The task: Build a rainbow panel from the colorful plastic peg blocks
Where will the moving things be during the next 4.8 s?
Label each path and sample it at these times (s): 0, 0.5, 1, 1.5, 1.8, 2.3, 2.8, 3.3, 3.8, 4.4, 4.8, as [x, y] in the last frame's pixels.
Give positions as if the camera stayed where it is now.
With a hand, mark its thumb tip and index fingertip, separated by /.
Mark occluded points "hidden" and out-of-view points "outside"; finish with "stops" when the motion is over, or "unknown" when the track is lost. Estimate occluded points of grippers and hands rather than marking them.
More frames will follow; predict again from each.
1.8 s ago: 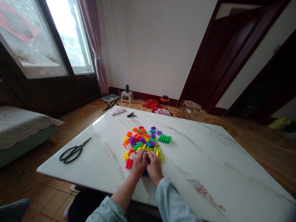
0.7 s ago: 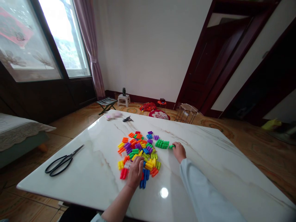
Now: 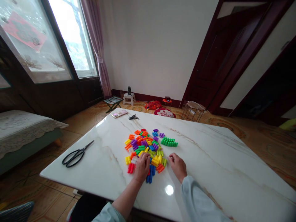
green peg block: [141, 148] [142, 148] [143, 141] [158, 141] [160, 145] [166, 152] [167, 160] [166, 157] [167, 157] [171, 154] [168, 145]
green peg block: hidden [156, 144] [156, 144] [159, 142] [158, 142] [162, 153] [165, 159] [164, 155] [165, 158] [148, 155] [150, 155]
left hand: [149, 157]/[151, 157] [144, 149]/[143, 145] [145, 142]/[147, 141] [154, 144]/[160, 142] [154, 144]/[159, 141] [165, 155]/[164, 149] [162, 155]/[167, 155] [167, 156]/[168, 152] [168, 157]/[170, 154] [149, 157]/[148, 152] [150, 157]/[151, 154]
right hand: [171, 156]/[170, 157] [168, 160]/[167, 161] [168, 159]/[167, 161] [168, 161]/[167, 161] [168, 160]/[167, 161] [168, 159]/[167, 152] [167, 162]/[168, 150] [170, 159]/[167, 152] [168, 160]/[166, 160] [173, 156]/[172, 155] [169, 147]/[169, 146]

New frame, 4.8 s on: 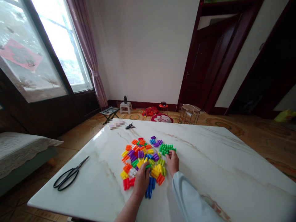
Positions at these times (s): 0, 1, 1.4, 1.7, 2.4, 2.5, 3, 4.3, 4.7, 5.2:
green peg block: [148, 166] [148, 166] [150, 168] [151, 167] [171, 154] [170, 152] [168, 151] hidden hidden hidden
green peg block: [135, 163] [135, 163] [135, 163] [135, 163] [135, 163] [135, 163] [135, 163] [135, 163] [140, 154] [164, 159]
left hand: [148, 168]/[150, 164] [148, 170]/[148, 162] [149, 171]/[150, 163] [149, 171]/[151, 164] [149, 170]/[151, 165] [149, 170]/[151, 165] [149, 170]/[151, 165] [134, 166]/[138, 162] [141, 157]/[143, 152] [162, 164]/[166, 155]
right hand: [168, 154]/[168, 153] [159, 165]/[157, 159] [155, 169]/[152, 166] [155, 170]/[151, 165] [172, 156]/[172, 153] [171, 156]/[171, 153] [169, 159]/[167, 156] [169, 165]/[164, 162] [168, 163]/[165, 159] [166, 165]/[164, 156]

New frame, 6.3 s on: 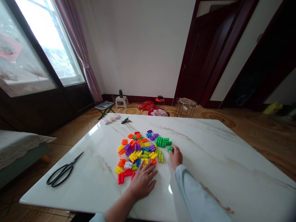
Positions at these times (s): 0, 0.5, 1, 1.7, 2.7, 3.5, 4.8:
green peg block: [138, 141] [138, 141] [138, 141] [138, 141] hidden hidden [150, 154]
left hand: [155, 182]/[159, 173] [154, 182]/[159, 172] [155, 182]/[159, 172] [157, 181]/[158, 175] [143, 142]/[141, 137] [142, 144]/[143, 139] [150, 154]/[147, 148]
right hand: [170, 151]/[170, 147] [174, 150]/[173, 149] [171, 147]/[171, 145] [164, 157]/[162, 158] [163, 159]/[162, 158] [163, 159]/[161, 158] [164, 155]/[162, 155]

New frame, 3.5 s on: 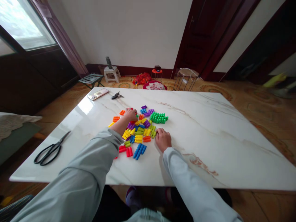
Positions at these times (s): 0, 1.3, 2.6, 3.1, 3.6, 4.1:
green peg block: hidden [144, 130] [168, 133] [162, 132] [169, 121] [166, 120]
orange peg block: hidden [137, 131] [137, 142] [139, 141] stops
left hand: [135, 120]/[137, 115] [144, 131]/[140, 124] [142, 141]/[140, 139] stops
right hand: [158, 134]/[156, 133] [159, 130]/[157, 130] [167, 134]/[171, 132] [165, 134]/[163, 132] [170, 125]/[169, 120] [167, 126]/[168, 122]

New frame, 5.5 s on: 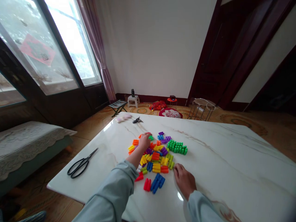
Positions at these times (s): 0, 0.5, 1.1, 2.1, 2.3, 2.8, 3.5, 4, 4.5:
green peg block: [151, 138] [157, 139] [173, 179] [174, 152] [171, 152] stops
left hand: [149, 140]/[152, 136] [159, 142]/[159, 138] [168, 187]/[169, 179] [164, 198]/[167, 193] [163, 195]/[166, 193] [156, 177]/[160, 170] [163, 153]/[162, 150] [166, 158]/[165, 149] [166, 159]/[165, 148]
right hand: [176, 169]/[175, 171] [175, 169]/[174, 167] [175, 180]/[175, 176] [174, 154]/[174, 151] [173, 160]/[174, 155] [161, 173]/[163, 161] [162, 173]/[161, 166] stops

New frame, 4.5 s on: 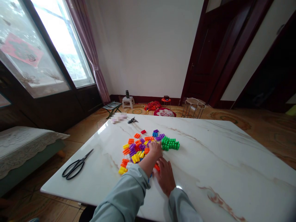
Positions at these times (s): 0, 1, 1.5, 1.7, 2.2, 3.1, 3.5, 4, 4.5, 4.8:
lime green peg block: hidden [154, 141] [159, 159] [163, 163] [168, 162] [170, 154] [162, 153] [172, 151] [172, 149] [171, 149]
lime green peg block: hidden [152, 142] [156, 158] [151, 154] [162, 175] [159, 163] stops
left hand: [160, 155]/[160, 145] [155, 144]/[156, 140] [161, 163]/[161, 159] [154, 158]/[154, 153] [162, 179]/[167, 173] [159, 167]/[162, 161] stops
right hand: [157, 169]/[156, 161] [156, 168]/[156, 162] [163, 165]/[162, 158] [167, 163]/[165, 162] [171, 163]/[170, 162] [170, 156]/[169, 155] [163, 154]/[161, 152] [173, 151]/[172, 149] stops

